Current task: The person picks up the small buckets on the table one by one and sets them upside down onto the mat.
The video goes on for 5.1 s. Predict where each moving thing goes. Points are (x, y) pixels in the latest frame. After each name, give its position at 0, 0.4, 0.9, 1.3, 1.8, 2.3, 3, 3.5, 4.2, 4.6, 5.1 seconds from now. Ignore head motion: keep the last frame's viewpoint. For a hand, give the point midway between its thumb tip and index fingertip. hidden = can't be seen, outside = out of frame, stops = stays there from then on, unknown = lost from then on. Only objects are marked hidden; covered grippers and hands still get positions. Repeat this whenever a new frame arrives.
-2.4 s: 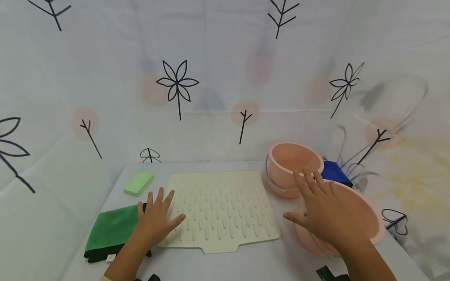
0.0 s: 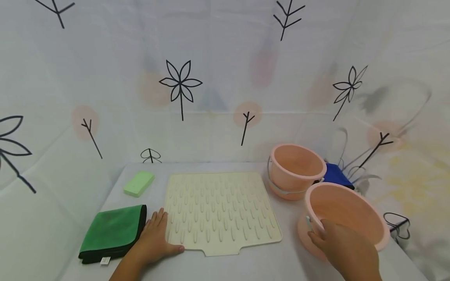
small pink plastic bucket: (343, 219) (339, 216) (324, 208) (299, 202) (282, 194) (266, 188) (248, 190) (245, 197) (241, 203) stops
right hand: (324, 240) (323, 237) (311, 233) (293, 227) (285, 219) (273, 211) (264, 214) (263, 213) (260, 220) (260, 215) (259, 216)

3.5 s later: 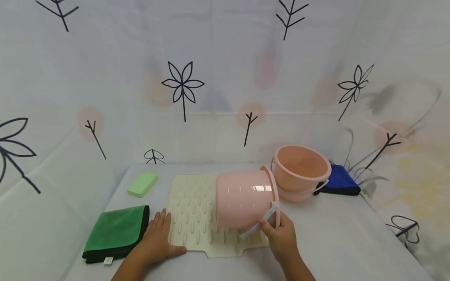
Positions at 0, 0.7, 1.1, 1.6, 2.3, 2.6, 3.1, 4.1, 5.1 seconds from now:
small pink plastic bucket: (247, 199) (243, 205) (242, 205) (240, 206) (240, 207) (238, 208) (223, 200) (175, 194) (170, 207)
left hand: (184, 233) (184, 232) (188, 220) (214, 199) (227, 209) (226, 210) (211, 202) (160, 196) (162, 203)
right hand: (266, 215) (263, 222) (262, 217) (261, 218) (260, 221) (259, 221) (270, 216) (276, 233) (276, 232)

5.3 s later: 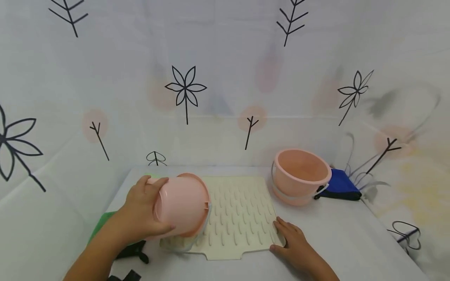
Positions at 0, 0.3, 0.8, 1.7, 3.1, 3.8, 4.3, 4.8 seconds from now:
small pink plastic bucket: (180, 205) (185, 204) (190, 201) (192, 199) stops
left hand: (177, 202) (189, 194) (207, 183) (215, 175) (187, 170) (180, 214) (184, 231) (185, 236)

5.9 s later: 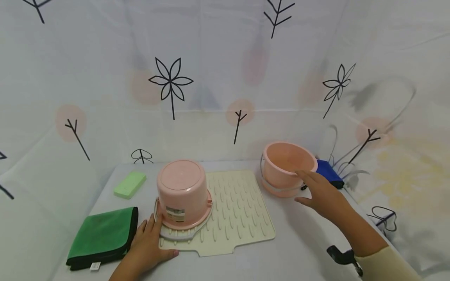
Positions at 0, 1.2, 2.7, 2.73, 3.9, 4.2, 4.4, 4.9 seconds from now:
small pink plastic bucket: (288, 169) (292, 169) (275, 178) (273, 179) (267, 186) (264, 187) (263, 189) (260, 191)
right hand: (303, 187) (300, 187) (291, 196) (291, 197) (287, 204) (285, 206) (285, 207) (282, 208)

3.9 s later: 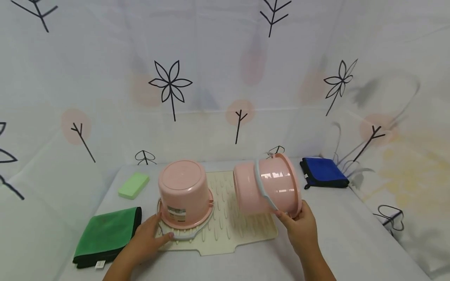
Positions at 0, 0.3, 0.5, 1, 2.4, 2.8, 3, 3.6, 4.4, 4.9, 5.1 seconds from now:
small pink plastic bucket: (267, 186) (265, 187) (263, 188) (260, 190) (259, 195) (257, 187) (255, 183) (250, 169) (243, 185) stops
left hand: (173, 223) (165, 206) (170, 193) (233, 196) (247, 205) (246, 197) (244, 193) (247, 170) (257, 175) (262, 174) (265, 172)
right hand: (288, 203) (286, 205) (285, 206) (283, 207) (282, 207) (284, 211) (274, 223) (271, 228) stops

